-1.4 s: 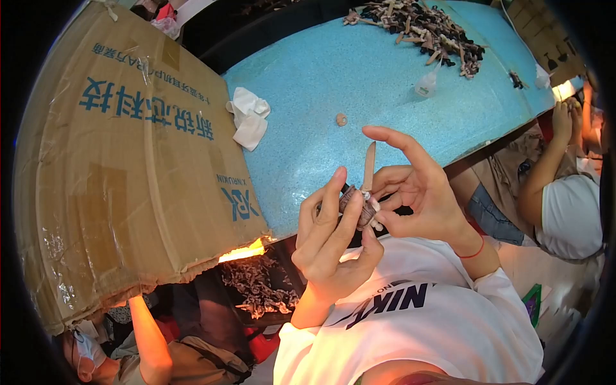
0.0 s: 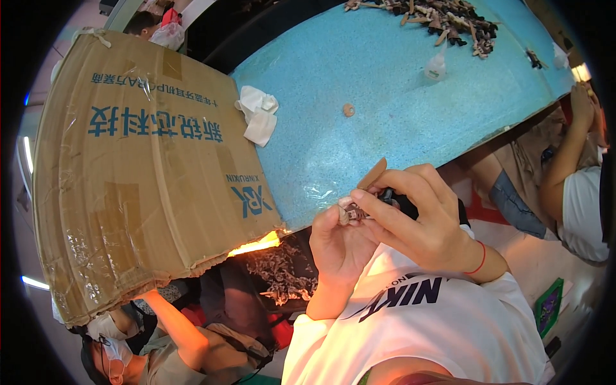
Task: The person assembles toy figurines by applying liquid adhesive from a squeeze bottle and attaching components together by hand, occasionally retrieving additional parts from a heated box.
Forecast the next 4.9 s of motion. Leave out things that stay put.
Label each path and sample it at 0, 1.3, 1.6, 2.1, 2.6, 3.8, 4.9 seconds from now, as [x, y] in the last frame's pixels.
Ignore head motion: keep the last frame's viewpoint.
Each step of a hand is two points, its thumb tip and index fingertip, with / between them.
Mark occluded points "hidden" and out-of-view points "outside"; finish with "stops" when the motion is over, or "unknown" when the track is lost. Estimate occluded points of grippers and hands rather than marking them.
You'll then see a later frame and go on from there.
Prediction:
toy figurine with tan sword: [358, 211] [375, 216] [382, 215] [387, 208] [395, 196] [410, 213] [392, 204]
left hand: [327, 209]/[359, 192] [391, 226]/[368, 188] [391, 228]/[375, 188] [389, 224]/[373, 190] [402, 219]/[385, 185] [415, 232]/[405, 202] [398, 218]/[390, 187]
right hand: [383, 222]/[368, 197] [389, 228]/[374, 152] [393, 219]/[377, 151] [394, 213]/[383, 141] [410, 199]/[398, 134] [424, 217]/[419, 153] [405, 212]/[400, 149]

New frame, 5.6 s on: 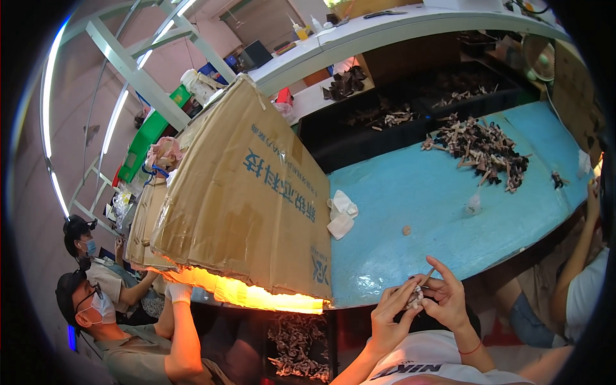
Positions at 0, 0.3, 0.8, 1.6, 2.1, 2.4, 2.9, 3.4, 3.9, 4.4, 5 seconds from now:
toy figurine with tan sword: [415, 297] [416, 301] [417, 286] [409, 287] [410, 288] [404, 289] [395, 294] [391, 288] [396, 259] [389, 126] hidden
left hand: [418, 308]/[416, 282] [418, 312]/[418, 286] [424, 294]/[418, 269] [373, 282]/[396, 272] [373, 289]/[397, 277] [372, 296]/[406, 277] [391, 311]/[401, 278] [391, 311]/[388, 269] [383, 287]/[372, 259] [403, 303]/[407, 286] [411, 308]/[418, 293]
right hand: [423, 303]/[429, 258] [423, 307]/[431, 263] [425, 294]/[433, 243] [420, 300]/[428, 270] [416, 308]/[423, 269] [413, 298]/[410, 274] [407, 295]/[404, 276] [402, 295]/[398, 281] [405, 263]/[401, 248] [393, 131]/[395, 126] [443, 207]/[436, 201]

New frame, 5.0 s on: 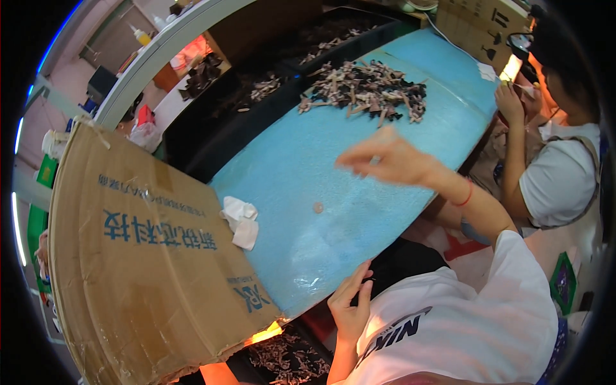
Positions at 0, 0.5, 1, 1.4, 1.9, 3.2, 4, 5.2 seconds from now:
toy figurine with tan sword: hidden [389, 110] [420, 182] [367, 249] [335, 273] [332, 286] [334, 288] [333, 292]
translucent glue squeeze bottle: [381, 150] [381, 150] [381, 150] [381, 150] [389, 156] [413, 292] stops
left hand: [365, 284]/[365, 266] [387, 278]/[390, 260] [405, 244]/[390, 220] [358, 259]/[362, 240] [340, 277]/[333, 267] [338, 286]/[322, 289] [342, 285]/[324, 289] [346, 288]/[325, 293]
right hand: [351, 168]/[340, 165] [395, 125]/[391, 113] [433, 187]/[422, 179] [404, 224]/[404, 222] [383, 165]/[386, 151] [406, 304]/[410, 281] stops

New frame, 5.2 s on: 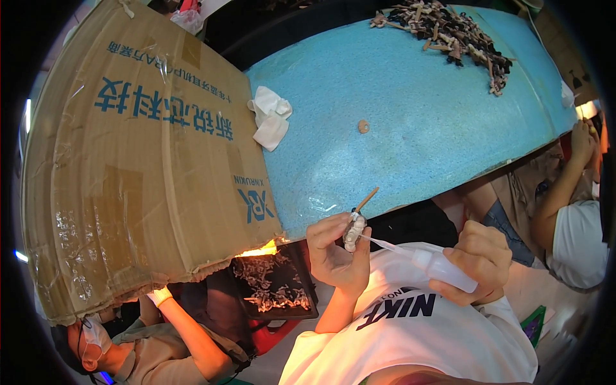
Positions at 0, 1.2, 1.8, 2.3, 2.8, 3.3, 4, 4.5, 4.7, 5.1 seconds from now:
toy figurine with tan sword: [353, 229] [354, 231] [354, 229] [353, 230] [334, 218] [326, 215] [331, 210] [340, 215] [343, 216] [349, 217]
translucent glue squeeze bottle: [445, 269] [437, 277] [441, 274] [444, 273] [447, 143] [400, 89] stops
small round beige toy part: [363, 126] [363, 126] [363, 126] [363, 126] [363, 126] [363, 126] [370, 182] [357, 220] [357, 221] [362, 220]
left hand: [368, 229]/[344, 227] [369, 230]/[344, 227] [369, 231]/[343, 227] [367, 232]/[343, 228] [345, 223]/[322, 216] [336, 219]/[317, 212] [337, 212]/[318, 210] [336, 217]/[325, 217] [337, 218]/[329, 218] [341, 216]/[337, 219]
right hand: [424, 282]/[446, 258] [422, 294]/[441, 264] [425, 289]/[443, 260] [425, 283]/[445, 259] [441, 154]/[437, 138] [410, 111]/[415, 98] [374, 179]/[369, 174] [365, 219]/[363, 201] [365, 220]/[363, 202] [366, 220]/[369, 201]

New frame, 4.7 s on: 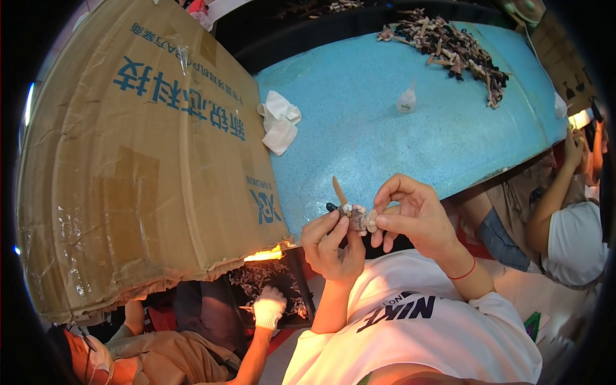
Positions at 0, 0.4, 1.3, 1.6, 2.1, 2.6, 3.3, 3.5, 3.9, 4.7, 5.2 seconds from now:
toy figurine with tan sword: [355, 218] [363, 219] [370, 221] [377, 223] [380, 217] [378, 220] [377, 216] [381, 218] [386, 226] [393, 227] [394, 235]
left hand: [348, 221]/[344, 219] [353, 218]/[352, 220] [369, 234]/[360, 212] [378, 240]/[369, 216] [380, 236]/[376, 211] [379, 237]/[377, 214] [342, 224]/[373, 203] [346, 222]/[368, 206] [352, 218]/[370, 218] [367, 244]/[393, 215] [405, 248]/[387, 211]
right hand: [380, 220]/[377, 204] [380, 220]/[382, 203] [391, 227]/[387, 214] [395, 232]/[390, 186] [393, 229]/[387, 172] [392, 233]/[388, 173] [389, 230]/[392, 196] [390, 236]/[392, 205] [398, 240]/[402, 210] [407, 239]/[411, 209] [411, 249]/[408, 194]

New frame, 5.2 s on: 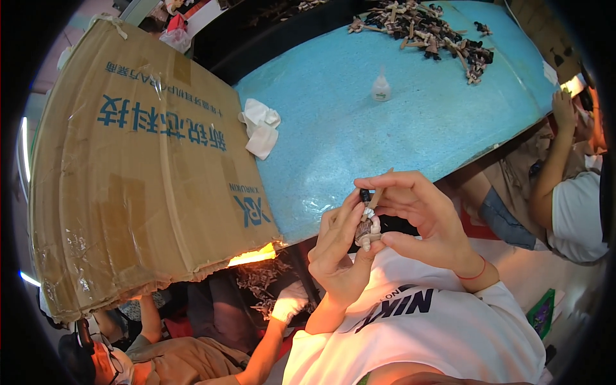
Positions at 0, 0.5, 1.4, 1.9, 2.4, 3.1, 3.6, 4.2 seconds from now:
toy figurine with tan sword: [368, 227] [369, 227] [371, 223] [380, 225] [393, 219] [400, 216] [394, 210] [397, 214]
left hand: [383, 238]/[359, 204] [378, 237]/[360, 205] [382, 234]/[361, 206] [381, 236]/[371, 206] [394, 232]/[384, 203] [405, 229]/[390, 200] [407, 228]/[386, 200] [411, 233]/[391, 204]
right hand: [385, 240]/[374, 184] [379, 238]/[368, 185] [384, 228]/[381, 183] [392, 228]/[390, 185] [403, 225]/[401, 182] [409, 216]/[410, 170] [407, 216]/[407, 165] [412, 222]/[410, 167]

